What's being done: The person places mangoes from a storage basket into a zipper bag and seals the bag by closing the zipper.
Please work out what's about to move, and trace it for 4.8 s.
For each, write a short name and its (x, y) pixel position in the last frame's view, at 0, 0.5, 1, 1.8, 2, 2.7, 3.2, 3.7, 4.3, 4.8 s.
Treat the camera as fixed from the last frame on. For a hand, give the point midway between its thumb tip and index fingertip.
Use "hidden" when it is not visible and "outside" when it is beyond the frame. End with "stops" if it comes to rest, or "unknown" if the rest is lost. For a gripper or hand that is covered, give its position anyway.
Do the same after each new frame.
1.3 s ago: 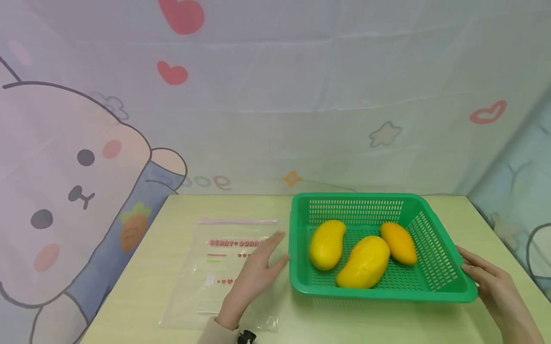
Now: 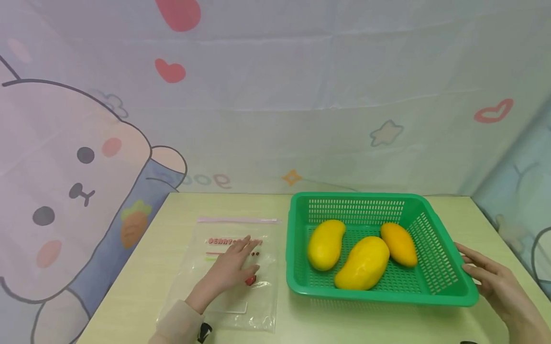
left hand: (258, 248) (252, 253) (252, 254) (251, 250) (250, 251) (251, 252) stops

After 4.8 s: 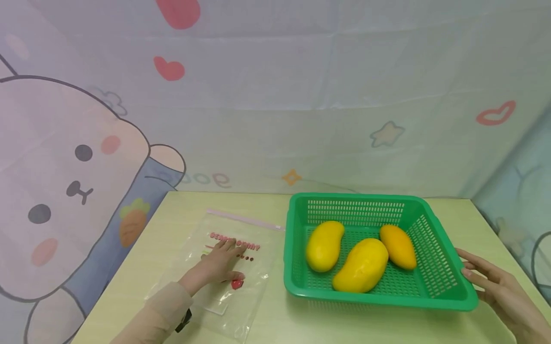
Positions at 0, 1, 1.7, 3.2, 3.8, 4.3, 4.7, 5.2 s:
left hand: (246, 256) (243, 257) (242, 258) (237, 261) stops

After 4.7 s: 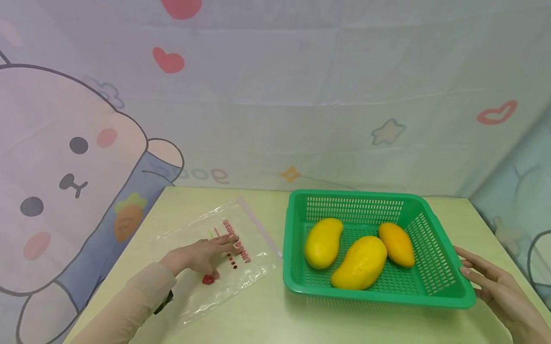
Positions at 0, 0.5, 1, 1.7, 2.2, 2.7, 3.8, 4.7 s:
left hand: (230, 258) (231, 258) (234, 256) (229, 236) (233, 241) (235, 242) unknown

